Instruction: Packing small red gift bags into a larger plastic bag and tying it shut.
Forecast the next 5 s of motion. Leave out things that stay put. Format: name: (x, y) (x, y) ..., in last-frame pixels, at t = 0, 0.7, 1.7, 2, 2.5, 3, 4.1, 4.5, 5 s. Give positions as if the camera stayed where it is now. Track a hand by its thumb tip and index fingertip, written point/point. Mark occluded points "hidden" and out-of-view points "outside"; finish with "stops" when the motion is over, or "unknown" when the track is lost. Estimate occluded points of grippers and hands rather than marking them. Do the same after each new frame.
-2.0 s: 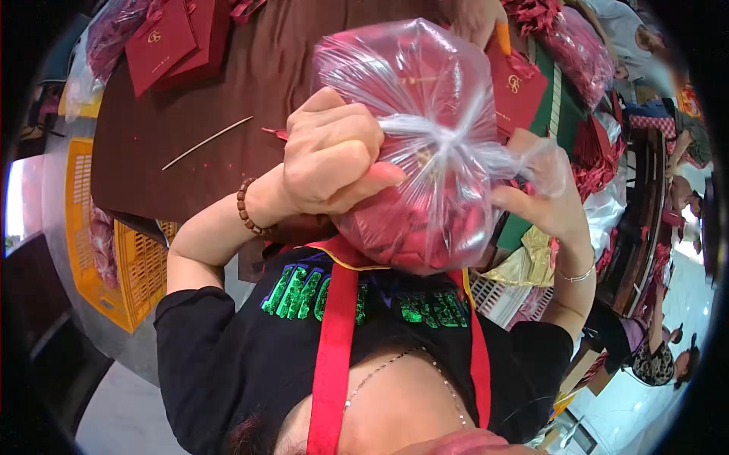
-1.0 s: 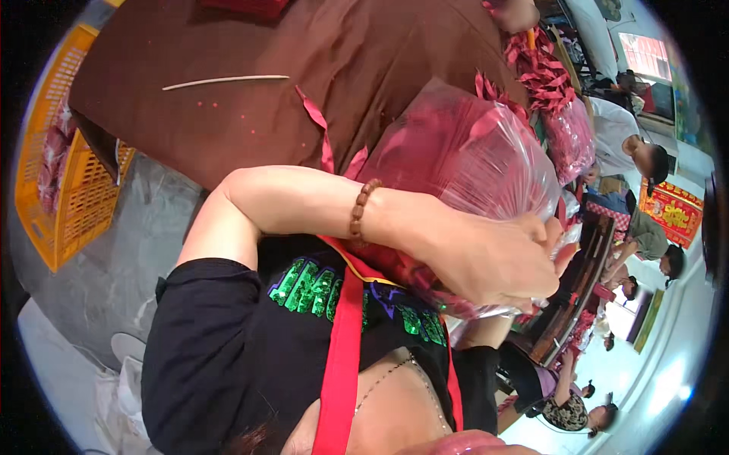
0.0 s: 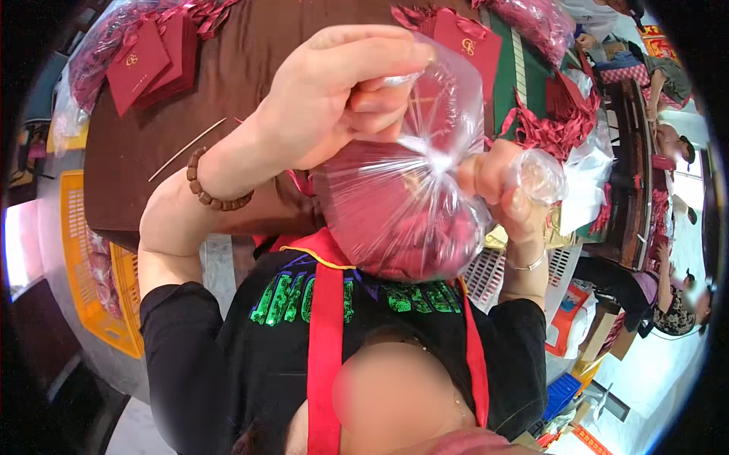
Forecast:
clear plastic bag filled with red gift bags: (408, 176) (387, 151) (404, 157) (404, 154) (405, 161) (399, 152) (403, 142) (410, 118) (344, 140)
left hand: (417, 47)/(376, 77) (442, 58)/(413, 88) (460, 85)/(494, 53) (438, 124)/(472, 56) (422, 119)/(492, 58) (434, 97)/(484, 25) (350, 7)/(375, 2) (338, 19)/(365, 40) (263, 56)/(276, 58)
right hand: (514, 193)/(485, 185) (458, 194)/(426, 131) (442, 131)/(437, 122) (455, 136)/(470, 126) (453, 147)/(469, 140) (459, 123)/(469, 104) (500, 198)/(510, 166) (443, 186)/(466, 164) (453, 105)/(435, 100)

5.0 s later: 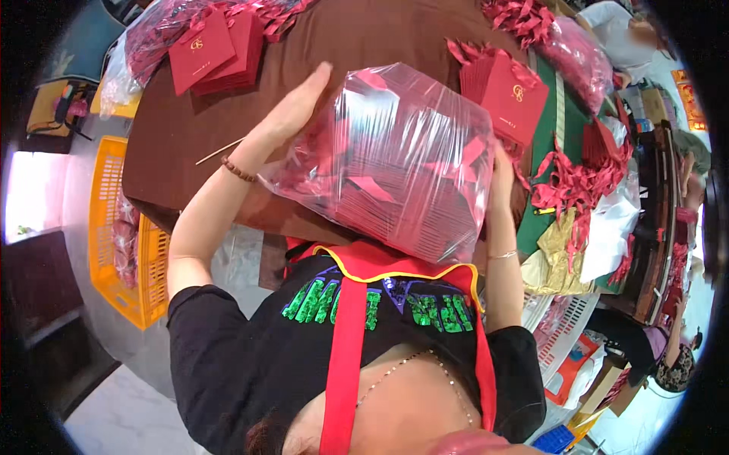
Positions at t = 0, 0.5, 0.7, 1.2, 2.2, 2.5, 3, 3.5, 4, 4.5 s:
clear plastic bag filled with red gift bags: (393, 162) (396, 157) (406, 159) (405, 159) (403, 162) (407, 162) (410, 162) (414, 157) (414, 161) (406, 166)
left hand: (333, 69)/(341, 73) (385, 60)/(377, 49) (392, 55)/(396, 56) (390, 56)/(396, 62) (379, 78)/(382, 65) (403, 56)/(393, 38) (393, 48)/(405, 53) (399, 55)/(397, 43) (374, 85)/(386, 91) (348, 98)/(361, 96)
right hand: (497, 145)/(480, 138) (490, 123)/(472, 113) (488, 123)/(472, 111) (497, 110)/(489, 93) (510, 152)/(487, 136) (508, 117)/(494, 101) (508, 112)/(492, 98) (495, 121)/(488, 104) (485, 156)/(461, 153) (507, 186)/(491, 168)

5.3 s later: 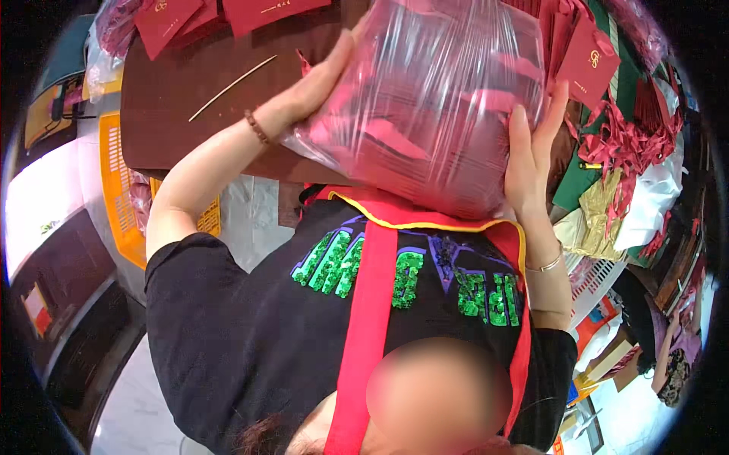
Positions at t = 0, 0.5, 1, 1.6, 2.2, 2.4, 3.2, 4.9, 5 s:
clear plastic bag filled with red gift bags: (431, 105) (435, 105) (429, 100) (449, 92) (438, 88) (434, 86) (439, 86) (441, 93) (442, 96)
left hand: (350, 34)/(370, 28) (377, 43)/(388, 42) (301, 92)/(325, 77) (369, 119)/(366, 71) outside/(388, 8) (376, 7)/(395, 24) outside/(402, 13) (338, 9)/outside (371, 105)/(371, 47)
right hand: (520, 107)/(559, 80) (525, 105)/(547, 76) (553, 115)/(538, 86) (532, 120)/(504, 102) (502, 98)/(547, 57) (510, 91)/(536, 57) (549, 57)/(537, 43) (558, 100)/(535, 78) (532, 130)/(514, 113)

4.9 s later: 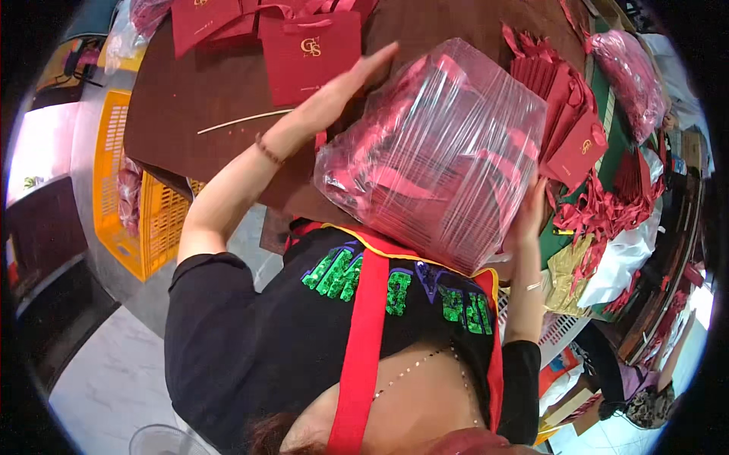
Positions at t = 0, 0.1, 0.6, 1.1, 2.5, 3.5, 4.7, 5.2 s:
clear plastic bag filled with red gift bags: (439, 154) (441, 159) (437, 117) (462, 100) (417, 122) (462, 113) (502, 110) (457, 89)
thin wooden stick: (244, 119) (244, 119) hidden hidden (238, 127) (386, 21) (548, 2) (426, 15)
left hand: (372, 62)/(393, 46) (378, 160)/(390, 105) (397, 76)/(409, 55) (483, 81)/(494, 54) (249, 115)/(245, 97) (390, 7)/outside outside (415, 10)/(432, 38)
right hand: (542, 176)/(527, 152) (513, 198)/(501, 180) (495, 160)/(499, 143) (523, 138)/(526, 118) (451, 154)/(443, 62) (467, 161)/(466, 150) (454, 184)/(453, 162) (537, 136)/(521, 108)

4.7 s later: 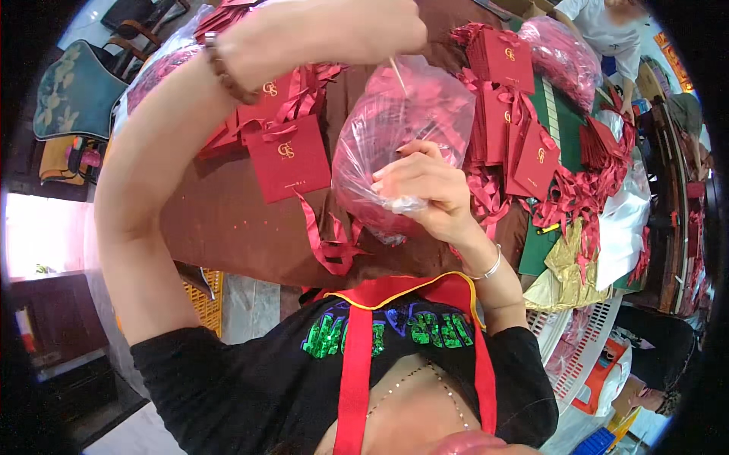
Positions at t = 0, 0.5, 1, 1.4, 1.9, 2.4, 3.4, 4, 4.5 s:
clear plastic bag filled with red gift bags: (404, 146) (398, 145) (416, 154) (440, 169) (418, 195) (418, 195) (412, 193) (421, 203) (424, 196)
thin wooden stick: (390, 55) (349, 97) (347, 122) (365, 134) (328, 151) (298, 175) (277, 122) (219, 187) (233, 204)
left hand: (397, 43)/(383, 38) (346, 94)/(367, 111) (349, 117)/(361, 132) (375, 127)/(390, 140) (329, 144)/(340, 138) (329, 179)/(325, 179) (290, 120)/(290, 115) (222, 186)/(221, 179) (237, 198)/(235, 196)
right hand: (392, 213)/(383, 196) (475, 153)/(458, 137) (446, 192)/(436, 155) (543, 181)/(525, 149) (500, 196)/(497, 182) (461, 185)/(492, 141) (464, 190)/(495, 146) (497, 204)/(483, 190) (503, 204)/(496, 185)

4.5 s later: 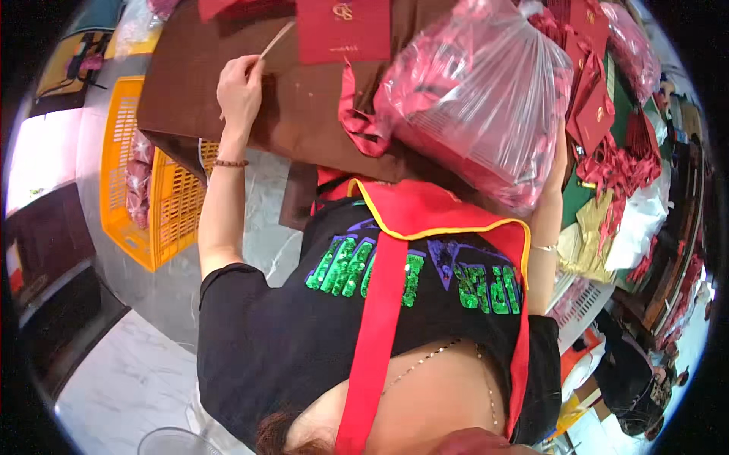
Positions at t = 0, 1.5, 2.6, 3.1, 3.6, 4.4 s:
clear plastic bag filled with red gift bags: (478, 102) (484, 57) (499, 82) (510, 69) (522, 74) (492, 65)
thin wooden stick: (255, 63) (229, 64) stops
left hand: (260, 60)/(258, 58) (527, 47)/outside outside (491, 19)/outside (539, 73)/(532, 24) outside/(471, 17)
right hand: (561, 138)/(554, 118) (528, 85)/(536, 69) (567, 50)/(570, 41) (561, 92)/(585, 67) (550, 104)/(564, 71) (571, 85)/(535, 60)

